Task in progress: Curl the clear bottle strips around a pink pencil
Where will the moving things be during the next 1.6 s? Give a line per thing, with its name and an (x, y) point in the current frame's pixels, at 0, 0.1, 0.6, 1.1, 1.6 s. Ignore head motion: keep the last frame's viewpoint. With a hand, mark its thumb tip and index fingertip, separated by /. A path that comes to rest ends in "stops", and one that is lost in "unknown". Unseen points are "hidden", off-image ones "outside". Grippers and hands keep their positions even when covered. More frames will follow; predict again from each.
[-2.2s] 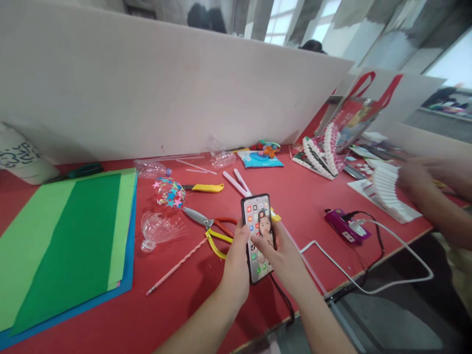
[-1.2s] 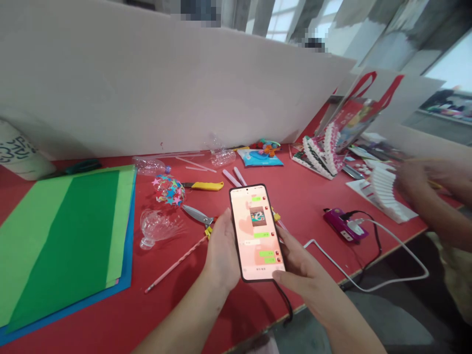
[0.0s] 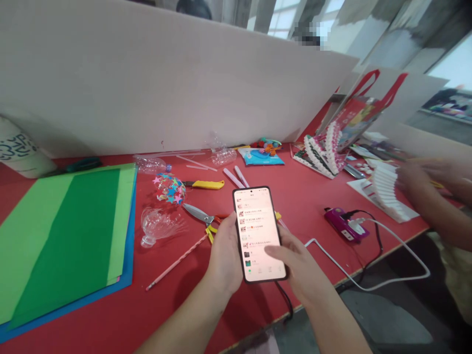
right hand: (262, 244)/(255, 225) (259, 250)/(255, 224) (264, 262)/(266, 217) (259, 264)/(271, 216) (264, 261)/(270, 218)

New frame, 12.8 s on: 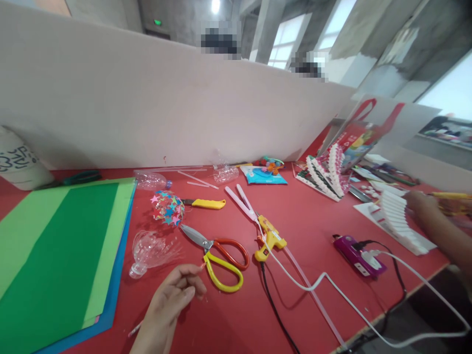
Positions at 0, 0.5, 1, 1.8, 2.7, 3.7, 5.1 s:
black smartphone: hidden hidden (312, 269) (285, 255) (269, 251) (271, 258) (260, 258)

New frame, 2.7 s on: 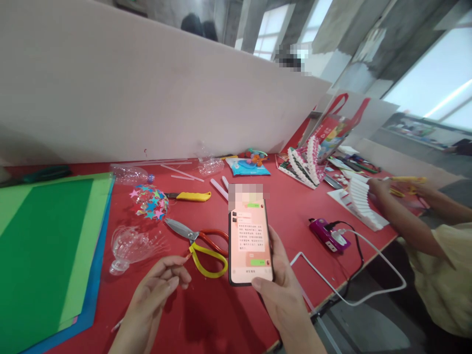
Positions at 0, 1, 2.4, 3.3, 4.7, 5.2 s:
black smartphone: (250, 237) (252, 242) (242, 244) (241, 254) (284, 223) (284, 223)
pink pencil: (153, 290) (153, 290) (153, 290) (153, 290) (166, 276) (160, 274)
left hand: (180, 273)/(182, 263) (181, 273)/(184, 263) (181, 273)/(183, 263) (220, 239)/(215, 240) (149, 284)/(150, 283) (120, 267)/(107, 277)
right hand: (253, 274)/(266, 225) (279, 242)/(266, 224) (248, 239)/(245, 230) (250, 244)/(245, 243) (197, 273)/(192, 278) (173, 272)/(165, 273)

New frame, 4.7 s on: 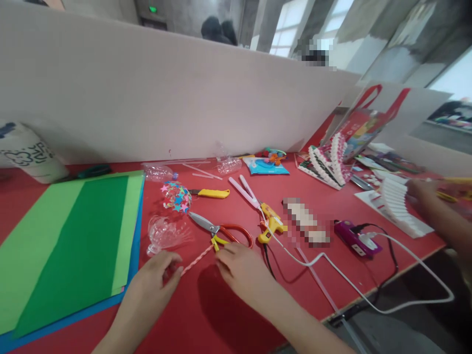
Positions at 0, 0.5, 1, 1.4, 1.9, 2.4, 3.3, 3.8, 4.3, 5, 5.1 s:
pink pencil: (193, 263) (189, 259) (192, 206) (197, 212) (200, 220) (193, 235) (203, 224) (205, 225) (203, 225) (211, 214) (217, 212)
clear bottle top cut into strips: (165, 234) (165, 234) (166, 235) (169, 237) (169, 239) (169, 244) (172, 243) (173, 243) (173, 246) (167, 237) (167, 236)
left hand: (179, 267)/(179, 267) (156, 251)/(146, 257) (157, 254)/(150, 260) (158, 257)/(151, 263) (160, 258)/(153, 265) (159, 256)/(154, 261) (175, 260)/(180, 264) (175, 265)/(182, 268) (165, 268)/(179, 266) (166, 254)/(155, 254) (166, 255)/(155, 254)
right hand: (221, 262)/(216, 266) (200, 258)/(194, 258) (184, 221)/(184, 227) (189, 227)/(190, 232) (191, 236)/(192, 238) (190, 240)/(199, 248) (195, 236)/(194, 241) (197, 247)/(192, 250) (192, 244)/(194, 248) (196, 227)/(196, 231) (199, 223)/(198, 226)

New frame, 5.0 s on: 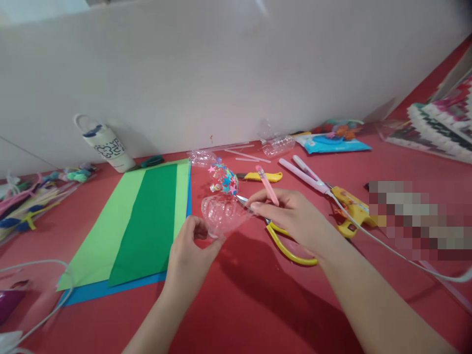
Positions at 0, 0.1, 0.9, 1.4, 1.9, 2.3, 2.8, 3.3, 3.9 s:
pink pencil: (270, 191) (280, 187) (254, 214) (257, 213) (255, 210) (244, 205) (226, 222) (222, 226) (221, 227)
clear bottle top cut into strips: (220, 214) (221, 214) (217, 211) (219, 215) (222, 220) (220, 220) (217, 222) stops
left hand: (218, 235)/(207, 233) (218, 236)/(208, 233) (210, 232)/(203, 233) (215, 234)/(205, 235) (219, 236)/(221, 237) (231, 232)/(229, 234) (226, 228)/(226, 235) (224, 229)/(226, 234) (223, 231)/(226, 236)
right hand: (252, 205)/(252, 211) (257, 200)/(254, 205) (243, 224)/(237, 215) (246, 218)/(246, 222) (239, 227)/(239, 230) (234, 224)/(239, 220) (234, 224)/(224, 226) (231, 224)/(230, 231) (233, 227)/(228, 232)

